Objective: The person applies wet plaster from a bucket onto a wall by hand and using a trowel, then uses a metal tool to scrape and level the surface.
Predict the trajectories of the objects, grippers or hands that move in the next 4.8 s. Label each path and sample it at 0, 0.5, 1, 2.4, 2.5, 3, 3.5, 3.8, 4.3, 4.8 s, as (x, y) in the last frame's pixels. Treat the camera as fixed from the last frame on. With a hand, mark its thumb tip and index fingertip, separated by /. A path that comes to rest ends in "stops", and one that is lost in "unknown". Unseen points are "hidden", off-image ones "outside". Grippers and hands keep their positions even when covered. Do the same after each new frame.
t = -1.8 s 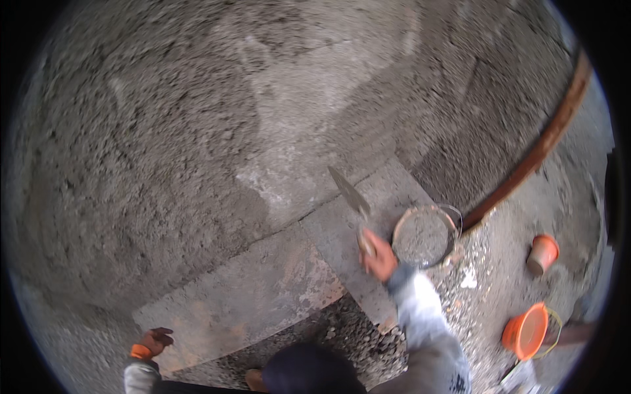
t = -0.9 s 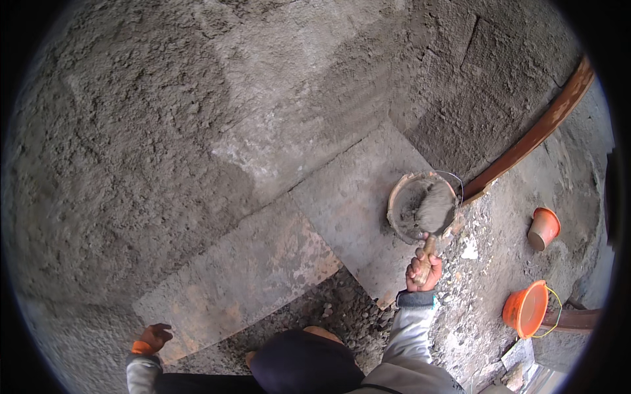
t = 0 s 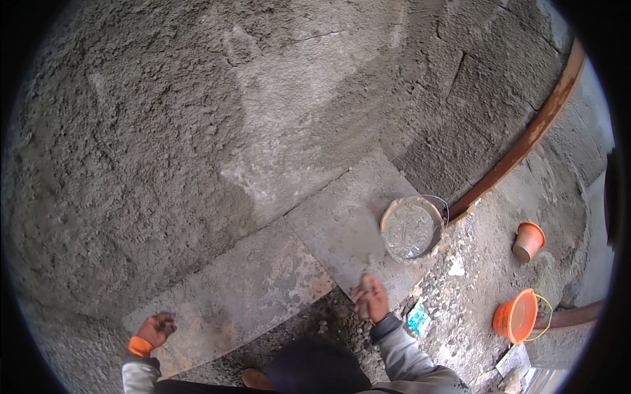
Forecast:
pointed trowel with wooden handle: (367, 251) hidden hidden (411, 236) stops
left hand: (174, 330)/(175, 319) (251, 117)/(258, 90) (257, 93)/(272, 75) (264, 94)/(277, 80) (262, 93)/(274, 79) (263, 93)/(276, 79) (264, 95)/(277, 82) (264, 94)/(276, 81) (272, 89)/(285, 77) (251, 93)/(270, 79)
right hand: (363, 292)/(364, 272) (391, 179)/(394, 172) (370, 151)/(369, 150) (394, 93)/(397, 95) (391, 93)/(394, 94) (395, 92)/(397, 92) (392, 98)/(396, 98) (392, 97)/(396, 98) (400, 94)/(402, 93) (385, 95)/(389, 95)

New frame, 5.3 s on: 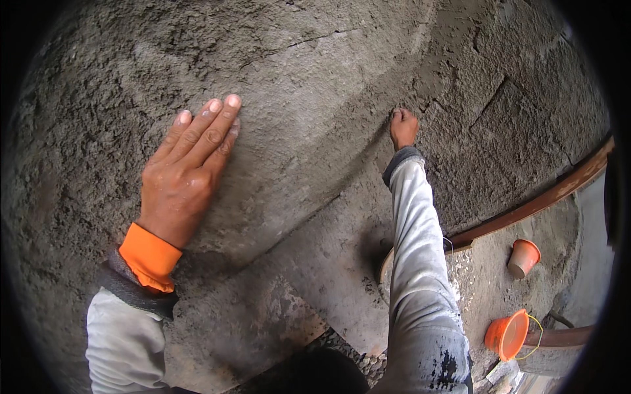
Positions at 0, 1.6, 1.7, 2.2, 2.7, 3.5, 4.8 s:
long-handled metal pincers: hidden hidden hidden hidden (299, 328) (430, 121) (421, 114)
left hand: (216, 149)/(234, 120) (242, 143)/(260, 105) (231, 158)/(241, 124) unknown
right hand: (397, 109)/(397, 109) (385, 190)/(389, 178) (375, 197)/(373, 193) (337, 295)/(329, 271) (361, 350)/(339, 361) (440, 145)/(443, 134) (443, 128)/(445, 113)

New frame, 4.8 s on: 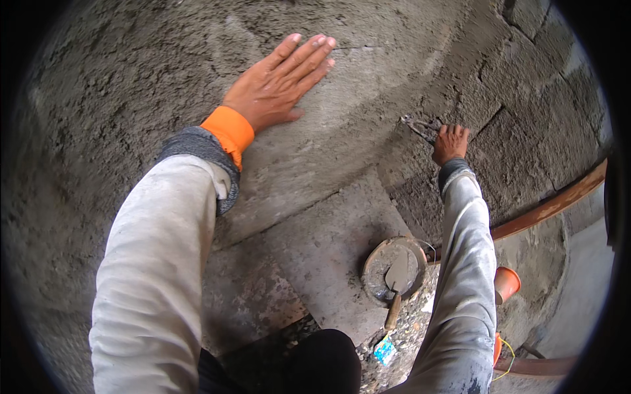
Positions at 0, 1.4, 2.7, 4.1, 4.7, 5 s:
pointed trowel with wooden handle: (397, 283) (397, 283) hidden (408, 268) (397, 273) (416, 288)
long-handled metal pincers: (426, 130) (522, 260) hidden hidden hidden hidden
right hand: (443, 145)/(447, 132) (510, 308)/(519, 261) unknown

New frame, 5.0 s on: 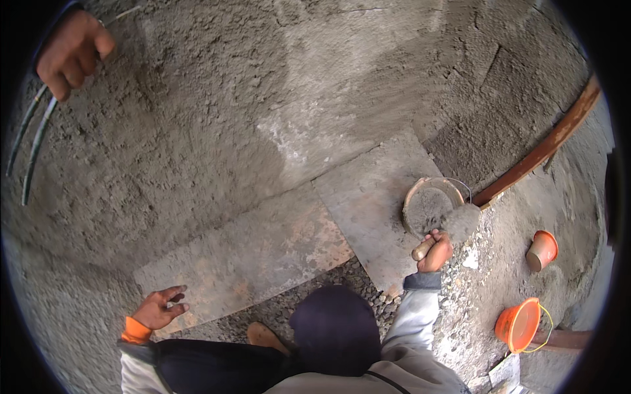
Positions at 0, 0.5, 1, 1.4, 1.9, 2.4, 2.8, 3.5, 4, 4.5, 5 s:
pointed trowel with wooden handle: (454, 228) (272, 201) (453, 220) (427, 221) (382, 208) (435, 202) (432, 213) (383, 217) (427, 205) (436, 224) (444, 241)
left hand: (188, 310)/(185, 292) (181, 308)/(179, 292) (176, 310)/(176, 296) (181, 302)/(181, 288) (182, 303)/(181, 288) (178, 305)/(177, 289) (185, 298)/(184, 282) (178, 306)/(179, 292) (204, 307)/(204, 288) (360, 270)/(353, 258) (442, 245)/(435, 235)
right hand: (436, 234)/(435, 231) (278, 239)/(281, 220) (442, 239)/(445, 237) (428, 237)/(425, 234) (344, 222)/(358, 214) (429, 223)/(431, 217) (427, 227)/(426, 229) (347, 222)/(358, 216) (425, 223)/(421, 220) (459, 250)/(460, 249) (456, 242)/(458, 236)

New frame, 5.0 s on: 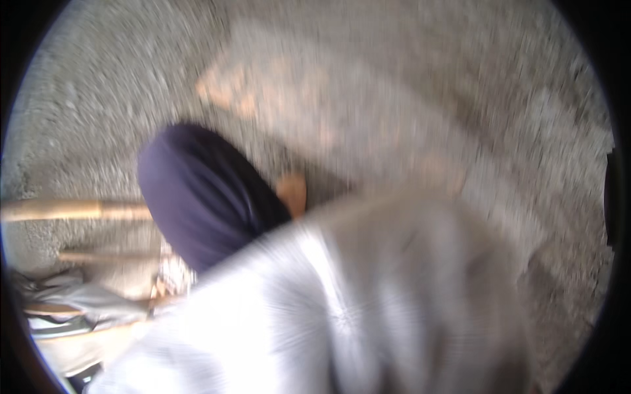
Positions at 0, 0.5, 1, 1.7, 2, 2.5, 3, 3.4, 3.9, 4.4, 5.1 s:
pointed trowel with wooden handle: (477, 350) (461, 360) (465, 368) (452, 294) (474, 294) (506, 368) (470, 228) (442, 259) (455, 248) (413, 249) (424, 187)
plaster-coated bucket with wire handle: (500, 320) (500, 319) (487, 308) (465, 287) (477, 267) (449, 235) (444, 233) (455, 253) (448, 237) (354, 158) (392, 177)
left hand: (484, 362)/(490, 351) (493, 303)/(486, 293) (486, 283)/(478, 283) (501, 260)/(494, 252) (466, 252)/(457, 232) (424, 221)/(428, 215) (424, 222)/(424, 212) (437, 249)/(437, 238) (424, 220)/(424, 214) (316, 159)/(315, 155) (366, 172)/(369, 162)
right hand: (475, 360)/(479, 358) (438, 366)/(440, 367) (428, 386)/(436, 385) (426, 315)/(428, 313) (446, 321)/(448, 313) (510, 337)/(507, 339) (442, 274)/(456, 260) (423, 288)/(424, 283) (448, 289)/(456, 289) (443, 273)/(444, 261) (439, 223)/(443, 213)

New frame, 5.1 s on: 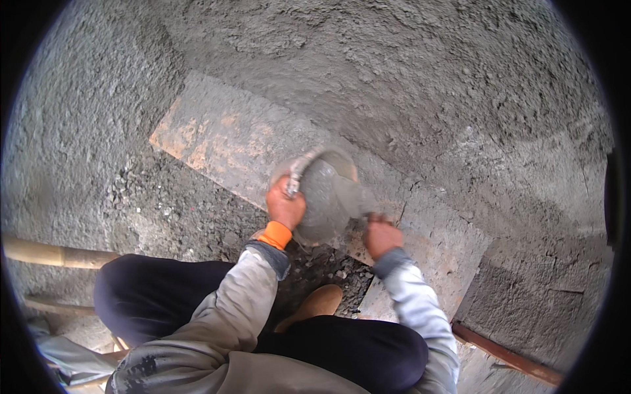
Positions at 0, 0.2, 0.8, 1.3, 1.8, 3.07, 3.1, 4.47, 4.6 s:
pointed trowel with wooden handle: (353, 200) (349, 222) (459, 183) (352, 229) (378, 245) (374, 239) (380, 243) (374, 248) (397, 255)
plaster-coated bucket with wire handle: (321, 195) (341, 217) (324, 211) (352, 224) (318, 210) (353, 221) (350, 219) (385, 237) (378, 227)
left hand: (297, 192)/(299, 183) (316, 206)/(320, 191) (297, 196)/(297, 191) (339, 205)/(338, 196) (289, 197)/(290, 192) (327, 209)/(328, 204) (324, 208)/(324, 205) (366, 223)/(369, 214) (354, 212)/(355, 200)
right hand: (371, 231)/(374, 221) (348, 249)/(351, 241) (471, 228)/(468, 221) (359, 250)/(363, 244) (412, 271)/(413, 263) (393, 274)/(400, 267) (398, 278)/(405, 269) (367, 281)/(364, 279) (387, 287)/(384, 280)

